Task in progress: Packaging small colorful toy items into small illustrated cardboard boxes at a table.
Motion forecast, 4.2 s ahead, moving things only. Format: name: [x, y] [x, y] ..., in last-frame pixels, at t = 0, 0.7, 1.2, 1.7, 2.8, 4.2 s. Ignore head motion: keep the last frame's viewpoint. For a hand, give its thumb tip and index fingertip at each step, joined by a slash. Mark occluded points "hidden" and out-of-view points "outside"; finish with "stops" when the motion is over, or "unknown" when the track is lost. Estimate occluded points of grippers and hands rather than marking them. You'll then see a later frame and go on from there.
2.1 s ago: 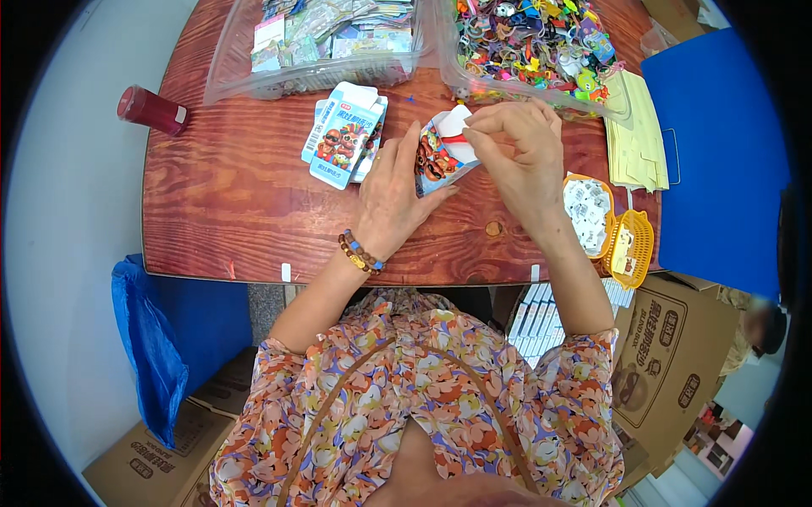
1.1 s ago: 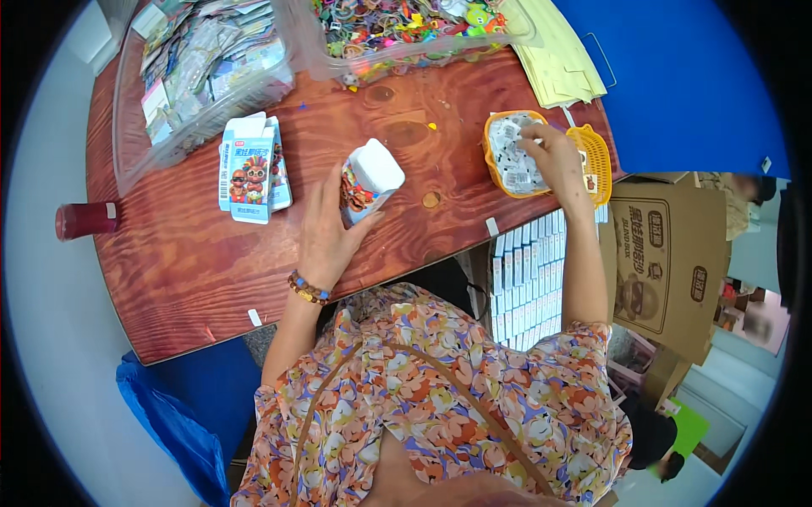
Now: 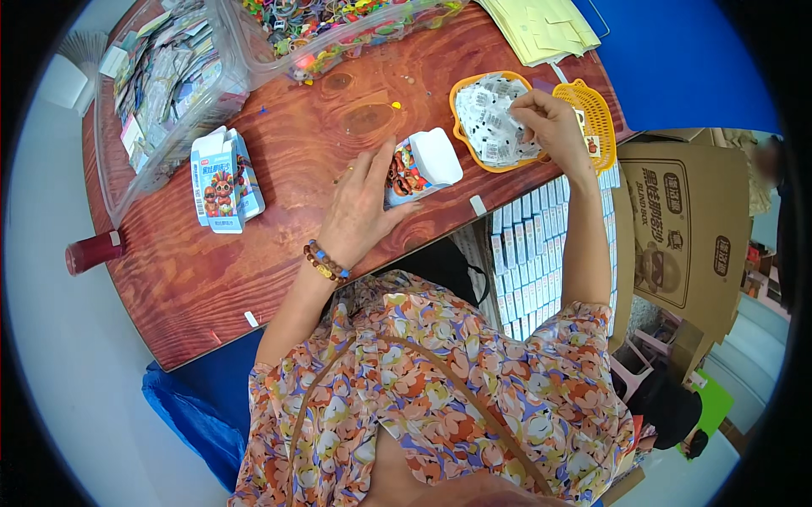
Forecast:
blue illustrated cardboard box: [417, 169] [420, 171] [434, 164] [434, 164] [404, 159] [339, 179]
small white sachet: [518, 119] [498, 146] [446, 142] hidden hidden hidden
left hand: [409, 206]/[390, 137] [411, 206]/[397, 138] [423, 200]/[410, 132] [428, 198]/[410, 132] [403, 192]/[368, 133] [336, 179]/[306, 157]
right hand: [513, 111]/[512, 113] [502, 146]/[509, 146] [456, 148]/[456, 141] [457, 152]/[449, 135] [558, 117]/[561, 122] [362, 161]/[346, 141]

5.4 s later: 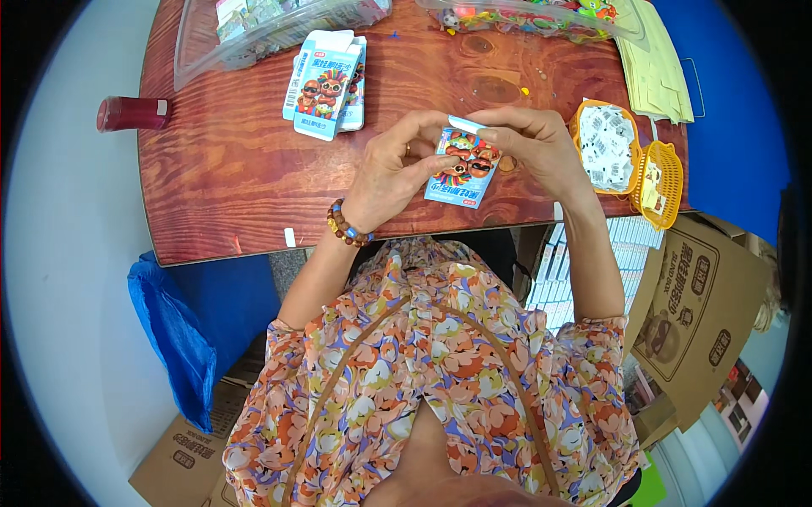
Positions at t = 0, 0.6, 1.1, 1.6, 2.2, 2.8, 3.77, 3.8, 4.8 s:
blue illustrated cardboard box: [464, 165] [466, 172] [466, 177] [474, 177] [488, 181] [492, 178] [584, 248] [582, 246] hidden
blue illustrated cardboard box: [322, 86] [322, 86] [322, 86] [322, 86] [322, 86] [322, 86] [322, 86] [322, 86] [447, 161]
left hand: [450, 161]/[449, 123] [458, 162]/[438, 124] [463, 169]/[449, 129] [464, 172]/[470, 133] [476, 175]/[482, 142] [480, 174]/[486, 144] [425, 167]/[429, 128] [406, 154]/[405, 115] [438, 205]/[404, 109]
right hand: [486, 131]/[469, 117] [492, 143]/[479, 129] [493, 151]/[484, 137] [498, 168]/[490, 142] [510, 175]/[505, 147] [514, 172]/[520, 143] [578, 258]/[582, 251] [578, 260]/[583, 251] [536, 181]/[536, 147]

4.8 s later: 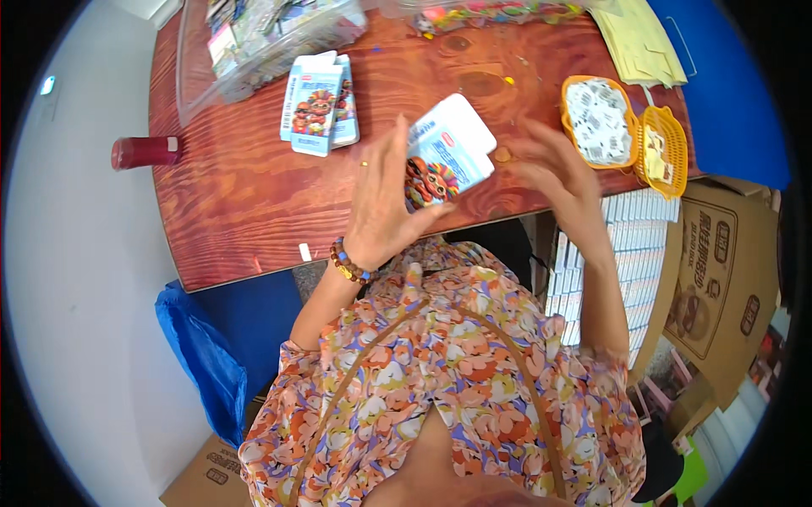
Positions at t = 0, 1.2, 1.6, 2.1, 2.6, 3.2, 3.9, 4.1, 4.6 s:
blue illustrated cardboard box: [443, 160] [458, 155] [458, 165] [455, 181] [461, 191] [463, 192] [469, 196] [477, 196] [471, 143]
left hand: [443, 204]/[394, 115] [470, 177]/[437, 127] [452, 173]/[436, 134] [448, 187]/[436, 139] [454, 193]/[441, 143] [458, 193]/[438, 143] [467, 198]/[460, 145] [469, 196]/[464, 152] [458, 172]/[409, 109]
right hand: [535, 168]/[531, 135] [479, 148]/[477, 121] [485, 143]/[479, 124] [479, 156]/[474, 145] [484, 143]/[470, 136] [485, 156]/[474, 145] [495, 170]/[483, 149] [495, 165]/[484, 148] [486, 128]/[462, 128]

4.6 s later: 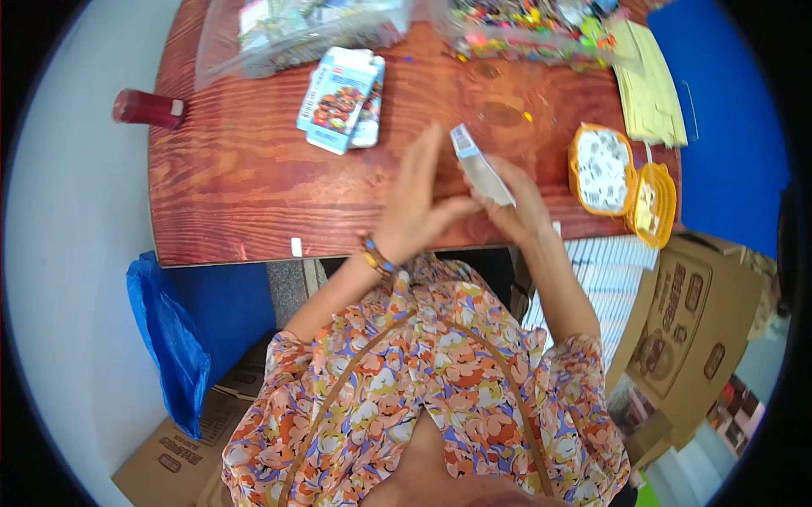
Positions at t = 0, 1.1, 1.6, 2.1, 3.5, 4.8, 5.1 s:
blue illustrated cardboard box: [482, 169] [333, 131] [377, 105] [403, 106] [439, 105] [448, 102] [454, 98]
light blue plastic packet: hidden outside [376, 62] [405, 58] hidden hidden hidden
green character toy: hidden [586, 23] [586, 23] [586, 23] hidden hidden [611, 30]
left hand: [466, 194]/[432, 125] [353, 162]/[298, 120] [393, 137]/[337, 86] [419, 141]/[362, 88] [442, 147]/[408, 79] [450, 143]/[417, 81] [448, 140]/[418, 74]
right hand: [498, 157]/[475, 152] outside [402, 41]/[405, 37] [420, 32]/[427, 28] [531, 33]/[531, 29] [585, 34]/[595, 29] [607, 14]/[611, 21]

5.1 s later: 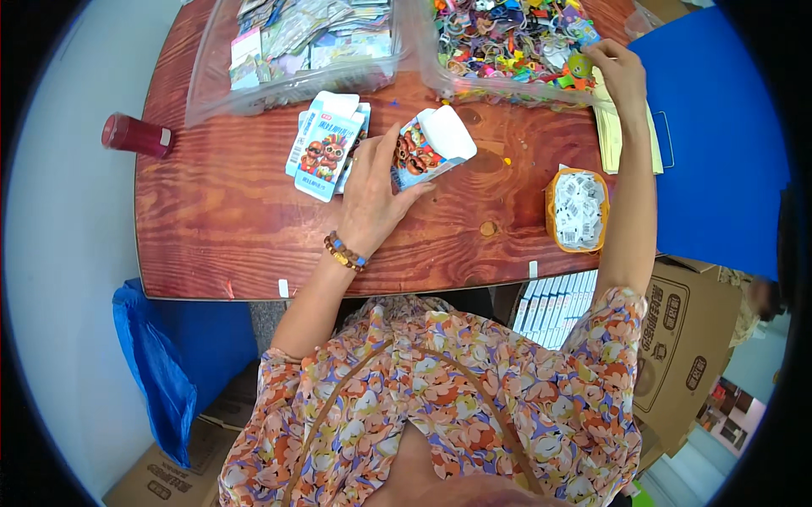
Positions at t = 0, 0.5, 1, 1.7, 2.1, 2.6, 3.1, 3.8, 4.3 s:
blue illustrated cardboard box: [428, 148] [418, 161] [422, 170] [427, 181] [456, 200] [461, 203] [486, 214] [469, 205] hidden
green character toy: [580, 65] [426, 141] [427, 140] hidden hidden hidden hidden hidden hidden
small white sachet: hidden hidden hidden hidden hidden [571, 213] [524, 198] hidden hidden
right hand: [577, 50]/[580, 55] [436, 126]/[442, 119] [441, 130]/[446, 128] [582, 165]/[583, 162] [567, 209]/[575, 206] [576, 204]/[579, 209] [535, 196]/[534, 189] [617, 229]/[621, 229] [624, 228]/[624, 230]

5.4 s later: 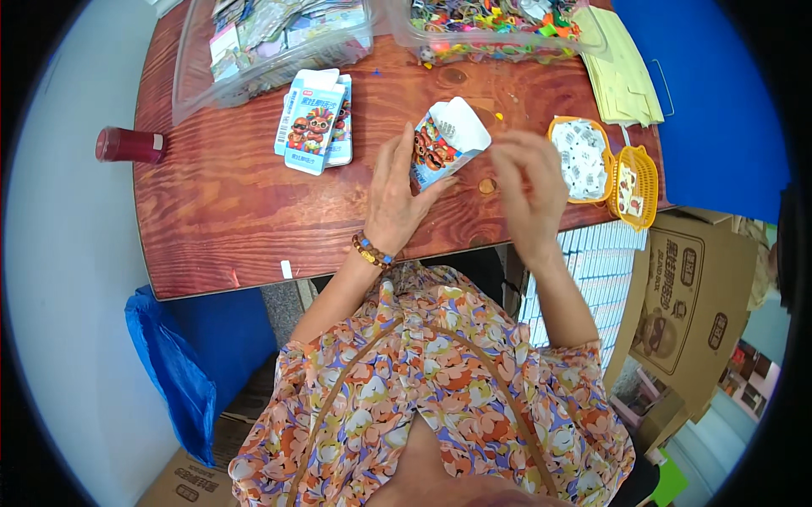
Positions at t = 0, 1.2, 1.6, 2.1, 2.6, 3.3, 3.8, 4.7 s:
blue illustrated cardboard box: [445, 143] [432, 164] [426, 166] [427, 182] [428, 196] [434, 205] [435, 206] [444, 217]
left hand: [447, 181]/[408, 122] [425, 166]/[398, 132] [412, 178]/[402, 141] [416, 181]/[415, 153] [418, 191]/[410, 161] [430, 195]/[409, 157] [430, 196]/[415, 159] [434, 203]/[437, 177]
right hand: [492, 157]/[492, 136] [450, 157]/[446, 128] [445, 161]/[441, 137] [444, 168]/[443, 137] [448, 165]/[433, 156] [449, 177]/[437, 165] [452, 190]/[441, 173] [472, 205]/[462, 185]

